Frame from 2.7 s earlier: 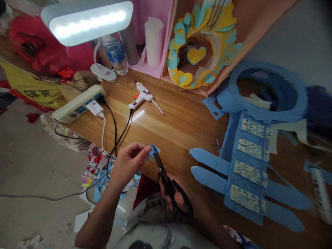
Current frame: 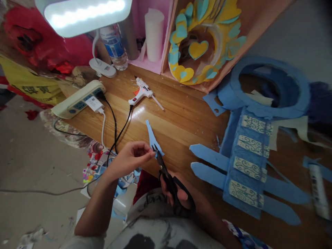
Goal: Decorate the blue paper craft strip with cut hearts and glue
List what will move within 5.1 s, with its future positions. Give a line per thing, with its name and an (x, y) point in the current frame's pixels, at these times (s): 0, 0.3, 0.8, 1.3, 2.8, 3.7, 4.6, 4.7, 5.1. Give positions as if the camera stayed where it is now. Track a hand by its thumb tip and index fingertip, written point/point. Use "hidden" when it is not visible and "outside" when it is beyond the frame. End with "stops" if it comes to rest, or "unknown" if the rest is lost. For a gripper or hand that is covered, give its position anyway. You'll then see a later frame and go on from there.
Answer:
black scissors: (168, 178) (168, 174) (162, 146) (163, 142) stops
tiny blue paper heart: (155, 153) (156, 150) (154, 152) hidden (285, 231) (298, 229) (279, 212) (278, 211) (274, 207)
left hand: (157, 154)/(152, 157) (159, 151)/(154, 154) (157, 151)/(149, 151) (206, 198)/(199, 191) (274, 230)/(297, 235) (299, 230)/(283, 231) (252, 200)/(260, 196) (250, 199)/(259, 196) (252, 200)/(261, 197)
right hand: (188, 194)/(166, 189) (181, 186)/(164, 183) (161, 159)/(166, 149) (204, 196)/(204, 198) (289, 231)/(280, 233) (302, 236)/(308, 235) (285, 220)/(286, 217) (284, 218)/(284, 215) (279, 213)/(278, 209)

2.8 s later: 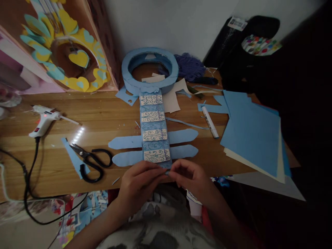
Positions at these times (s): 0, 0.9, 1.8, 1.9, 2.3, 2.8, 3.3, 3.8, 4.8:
tiny blue paper heart: (167, 172) (168, 166) (169, 160) (168, 160) (167, 158) (167, 158) (165, 158) stops
left hand: (161, 176)/(168, 171) (167, 167)/(164, 173) (154, 163)/(155, 157) stops
right hand: (168, 171)/(171, 175) (172, 169)/(170, 167) (174, 163)/(171, 161) (173, 162)/(170, 161) (171, 160)/(169, 158) (173, 161)/(168, 160) (170, 160)/(165, 159) stops

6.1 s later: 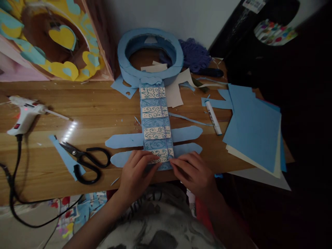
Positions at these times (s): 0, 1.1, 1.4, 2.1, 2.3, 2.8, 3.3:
blue paper guitar craft: (154, 102) (154, 102) (152, 103) (169, 105) (176, 106) (204, 101) (275, 75)
left hand: (157, 163)/(157, 159) (155, 163)/(157, 160) (135, 156)/(135, 139) (147, 161)/(162, 141) (142, 110)/(153, 91) (155, 82)/(155, 75) (189, 123)/(183, 111)
right hand: (175, 162)/(169, 161) (178, 140)/(163, 129) (189, 137)/(185, 123) (218, 120)/(215, 108) (233, 118)/(226, 105) outside/(307, 86) (269, 159)/(255, 152)

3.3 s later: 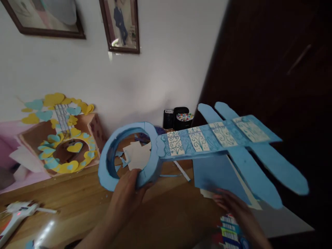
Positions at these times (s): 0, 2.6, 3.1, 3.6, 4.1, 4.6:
black scissors: hidden outside (84, 227) (100, 205) (104, 202) (104, 202)
blue paper guitar craft: (186, 142) (164, 153) (164, 153) (164, 151) (168, 139) (165, 147)
left hand: (146, 182)/(142, 175) outside unknown
right hand: (224, 194)/(217, 191) (145, 204)/(141, 203) (166, 173)/(163, 173) (173, 169)/(179, 166) (183, 152)/(184, 152) (180, 156)/(182, 157)

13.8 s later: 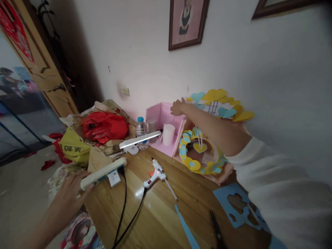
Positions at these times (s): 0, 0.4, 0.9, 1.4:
left hand: (90, 187)/(91, 174) (95, 179)/(94, 178) (94, 179)/(94, 176) unknown
right hand: (172, 113)/(172, 111) (169, 130)/(172, 127) (187, 107)/(189, 112) (187, 106)/(182, 103)

